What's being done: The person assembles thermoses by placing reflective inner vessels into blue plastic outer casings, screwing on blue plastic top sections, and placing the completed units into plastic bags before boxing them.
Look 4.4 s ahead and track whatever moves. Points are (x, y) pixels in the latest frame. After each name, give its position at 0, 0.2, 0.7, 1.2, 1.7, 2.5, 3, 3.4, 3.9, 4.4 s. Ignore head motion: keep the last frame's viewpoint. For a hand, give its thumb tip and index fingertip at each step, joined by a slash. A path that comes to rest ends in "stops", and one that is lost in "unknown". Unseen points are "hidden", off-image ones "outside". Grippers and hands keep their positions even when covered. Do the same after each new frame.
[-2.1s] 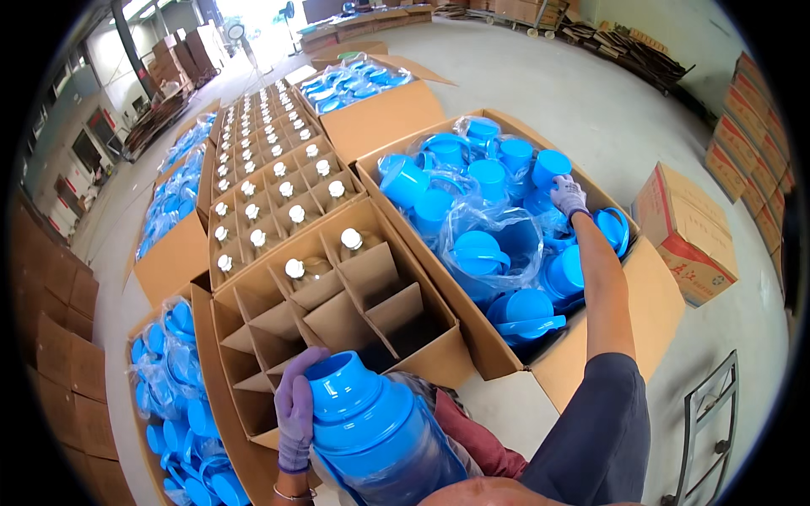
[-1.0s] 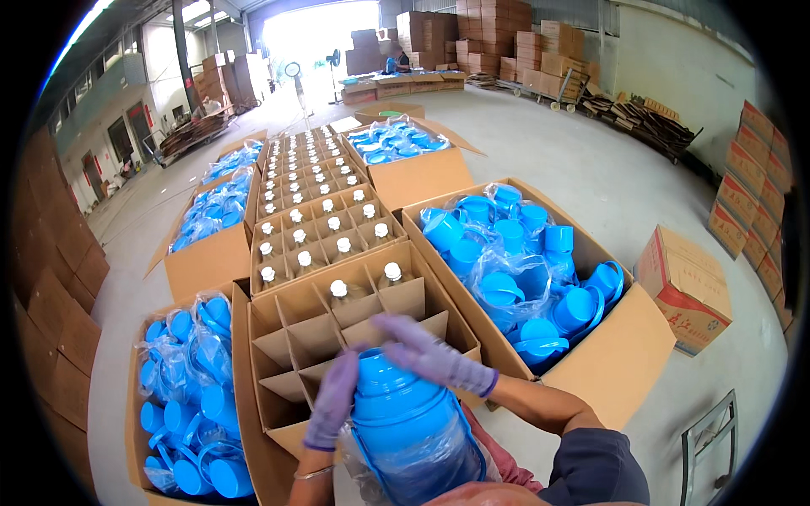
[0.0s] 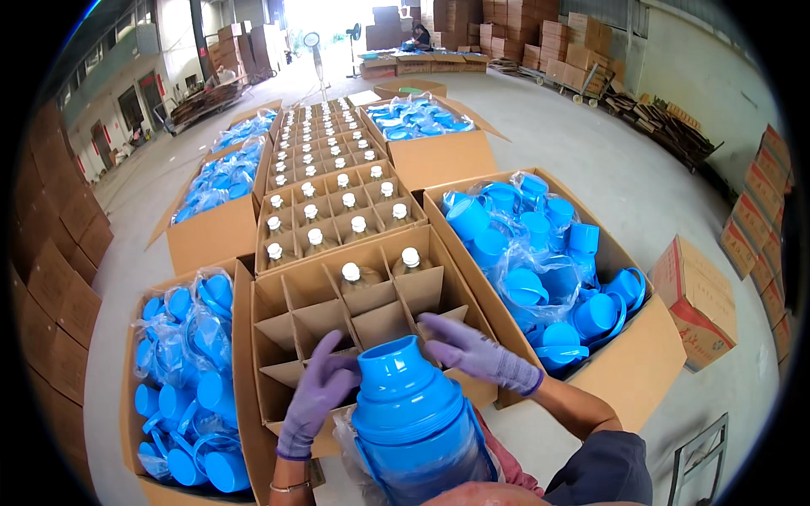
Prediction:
blue thermos top section: (402, 390) (385, 347) (375, 317) (352, 312) (343, 333) (348, 335) (334, 253) (412, 206) (436, 240) (427, 247)
reflective inner vessel with white stopper: (410, 267) (410, 267) (405, 269) (419, 231) (423, 251) (432, 257) (428, 254) (427, 264) stops
left hand: (354, 376)/(346, 340) (387, 355)/(351, 287) (344, 319)/(354, 321) (325, 326)/(336, 321) (310, 347)/(323, 344) (320, 344)/(327, 350) (296, 260)/(302, 241) (394, 189)/(366, 164) (443, 243)/(415, 181) (435, 261)/(391, 194)
right hand: (423, 351)/(427, 319) (397, 338)/(387, 283) (401, 276)/(406, 253) (431, 207)/(436, 180) (419, 203)/(426, 174) (426, 207)/(433, 181) (412, 225)/(434, 170) (475, 178)/(452, 174) (485, 204)/(439, 205) (465, 220)/(443, 207)

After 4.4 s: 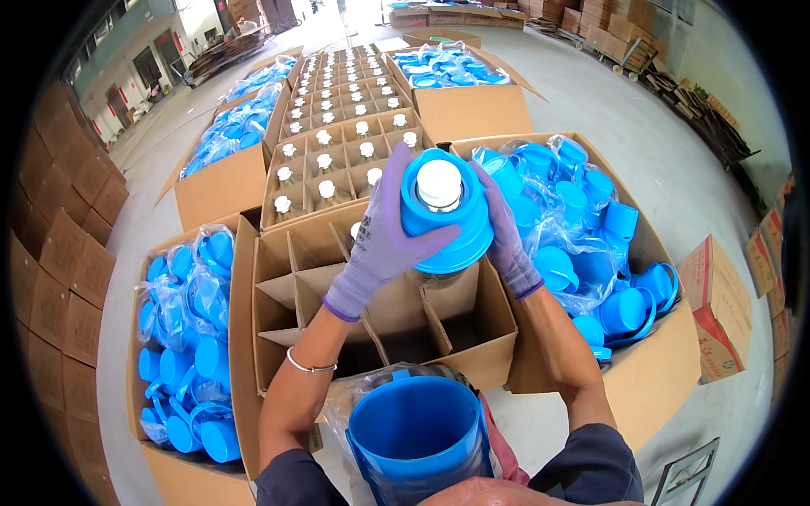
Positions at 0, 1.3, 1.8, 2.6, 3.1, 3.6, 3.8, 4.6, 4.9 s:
blue thermos casing with handles: (418, 443) (418, 443) (418, 443) (431, 489) outside outside outside outside outside
blue thermos top section: (445, 215) (387, 305) (414, 386) (450, 451) (543, 477) (526, 453) (526, 472) (494, 504) (445, 497)
reflective inner vessel with white stopper: (440, 240) (414, 385) (403, 337) (421, 361) (575, 413) (559, 414) (551, 426) (521, 466) (453, 475)
clear plastic bag: (411, 478) (411, 478) (411, 478) outside outside outside outside outside outside
left hand: (454, 235)/(404, 147) (371, 370)/(346, 312) (349, 369)/(375, 356) (371, 403)/(391, 397) outside outside outside outside outside
right hand: (495, 185)/(469, 166) (446, 314)/(435, 292) (455, 358)/(448, 321) (434, 454)/(439, 365) (549, 467)/(529, 400) (530, 452)/(527, 381) (516, 465)/(496, 407) outside/(464, 431) (429, 505)/(417, 424)

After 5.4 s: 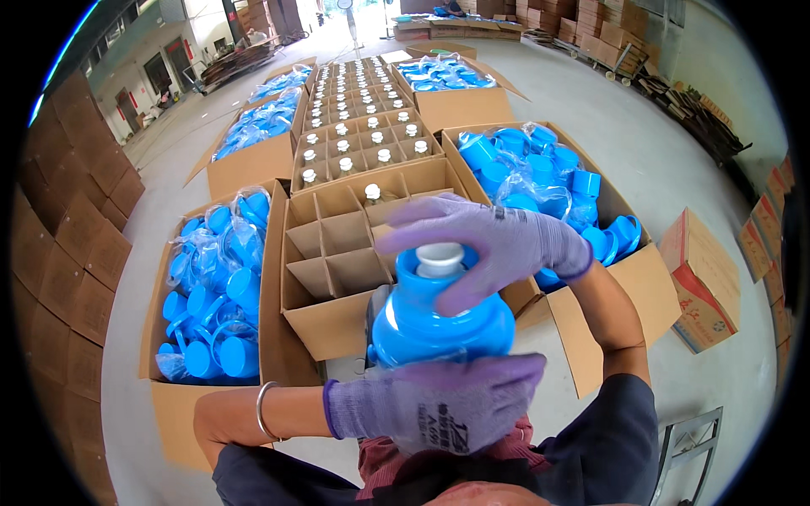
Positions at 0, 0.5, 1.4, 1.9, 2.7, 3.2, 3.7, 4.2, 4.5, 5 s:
blue thermos casing with handles: (443, 373) (452, 384) (438, 368) (426, 290) (435, 312) (446, 311) (448, 314) (486, 192) (586, 180) (579, 192)
blue thermos top section: (440, 304) (445, 293) (411, 294) (331, 313) (342, 311) (347, 332) (345, 321) (435, 295) (588, 243) (607, 179)
reflective inner vessel with white stopper: (439, 258) (418, 259) (389, 260) hidden hidden hidden hidden hidden (580, 277) (627, 175)
clear plastic bag: (437, 424) (452, 415) (447, 408) (427, 280) (436, 297) (447, 305) (455, 309) (496, 187) (588, 170) (570, 184)
left hand: (483, 402)/(506, 373) (481, 363)/(491, 344) (441, 384)/(461, 370) (331, 295)/(324, 296) (347, 287)/(352, 280) (363, 307)/(354, 299) (349, 288)/(347, 292) (403, 235)/(409, 233) (534, 214)/(548, 217) (577, 234)/(583, 241)
right hand: (426, 304)/(401, 256) (421, 273)/(421, 250) (374, 287)/(366, 260) (498, 265)/(489, 254) (505, 279)/(472, 269) (505, 299)/(493, 273) (514, 317)/(506, 273) (564, 216)/(579, 183) (585, 284)/(625, 241) (611, 183)/(622, 156)

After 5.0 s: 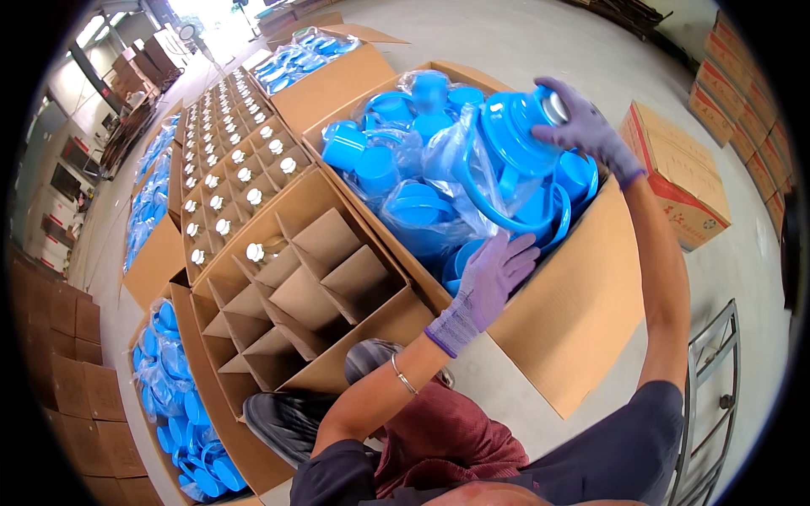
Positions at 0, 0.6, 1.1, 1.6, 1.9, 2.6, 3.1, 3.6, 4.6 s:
blue thermos casing with handles: (487, 164) (464, 183) (465, 199) (465, 199) (465, 199) (465, 199) (465, 199) (465, 199) hidden
blue thermos top section: (525, 126) (459, 143) (465, 175) (465, 175) (465, 175) (465, 175) (465, 175) hidden hidden
reflective inner vessel with white stopper: (554, 109) (458, 119) (468, 161) (468, 161) (468, 161) (468, 161) (468, 161) hidden hidden
clear plastic bag: (466, 164) (460, 196) (451, 198) hidden hidden hidden hidden hidden hidden
blue thermos cup lid: (490, 135) (490, 135) (501, 121) (506, 132) stops
blue thermos casing with handles: (418, 237) (418, 237) (418, 237) (422, 235) (370, 199) (366, 456) (353, 449) (357, 443) (350, 444)
blue thermos top section: hidden hidden hidden hidden (390, 107) (317, 382) (304, 379) (303, 371) (292, 373)
blue thermos cup lid: (416, 206) (416, 206) (416, 206) (430, 205) (421, 26) (315, 309) (390, 232) (460, 163) (460, 163)
clear plastic bag: (420, 225) (420, 225) (420, 225) (417, 219) (409, 226) (442, 260) stops
left hand: (501, 235)/(516, 229) (460, 235)/(491, 234) (460, 228)/(482, 226) (467, 265)/(487, 262) (342, 293)/(360, 272) (231, 327)/(271, 298) (276, 363)/(259, 324) (250, 352)/(265, 325) (239, 359)/(256, 348)
right hand: (533, 132)/(538, 80) (461, 150)/(439, 110) (491, 127)/(500, 110) (428, 215)/(431, 199) outside (236, 358)/(232, 322) (365, 147)/(367, 135) (338, 210)/(333, 188) (279, 339)/(272, 294)

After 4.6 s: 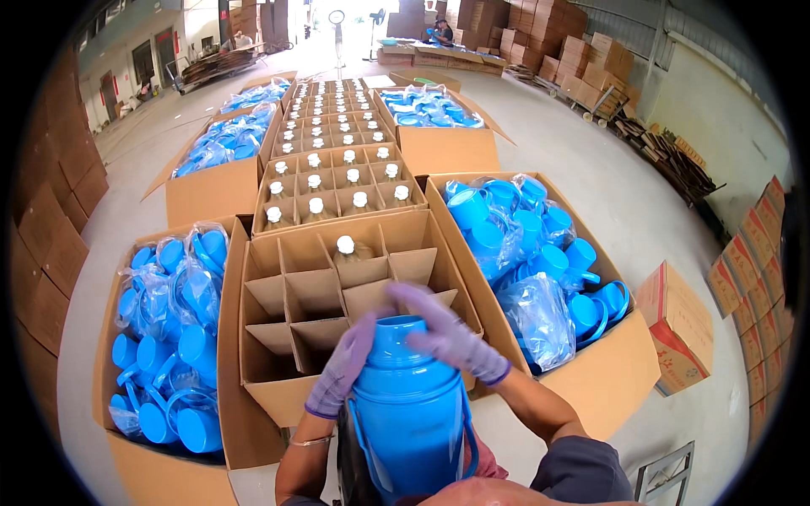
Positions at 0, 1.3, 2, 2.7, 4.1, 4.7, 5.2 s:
blue thermos top section: (402, 358) (316, 284) (249, 330) (253, 289) (347, 256) (293, 165) (345, 223)
reflective inner vessel with white stopper: (351, 252) (352, 249) (365, 212) (346, 262) (350, 282) (327, 247) (371, 315)
left hand: (354, 324)/(368, 323) (329, 309)/(313, 305) (237, 348)/(230, 349) (226, 305)/(221, 292) (344, 266)/(295, 201) (237, 160)/(255, 134) (322, 258)/(310, 198)
right hand: (418, 323)/(414, 286) (348, 249)/(344, 226) (380, 182)/(390, 149) (329, 227)/(350, 163) (388, 230)/(360, 232) (345, 190)/(335, 156) (403, 279)/(393, 227)

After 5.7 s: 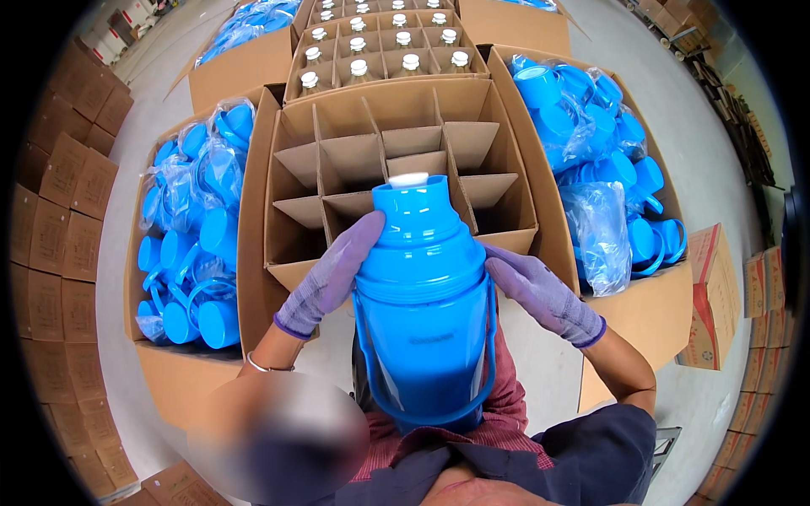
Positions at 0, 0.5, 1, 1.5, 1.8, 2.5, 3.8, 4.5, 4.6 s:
blue thermos casing with handles: (428, 354) (440, 358) (441, 371) (442, 367) (455, 373) (453, 370) (500, 394) (491, 400) (494, 410)
blue thermos top section: (418, 238) (438, 249) (440, 267) (437, 262) (457, 271) (456, 260) (584, 341) (561, 366) (559, 381)
reflective inner vessel with white stopper: (409, 181) (433, 203) (436, 216) (434, 209) (450, 221) (449, 218) (638, 301) (603, 321) (615, 342)
left hand: (377, 260)/(383, 208) (424, 254)/(395, 218) (398, 249)/(415, 232) (385, 245)/(396, 217) (442, 279)/(406, 231) (481, 286)/(426, 228) (524, 452)/(521, 436) (491, 471)/(509, 453) (469, 481)/(492, 466)
right hand: (492, 254)/(472, 241) (452, 217)/(425, 190) (451, 228)/(430, 204) (452, 202)/(438, 182) (469, 217)/(419, 208) (487, 222)/(435, 204) (618, 323)/(606, 255) (570, 350)/(567, 275) (564, 381)/(563, 292)

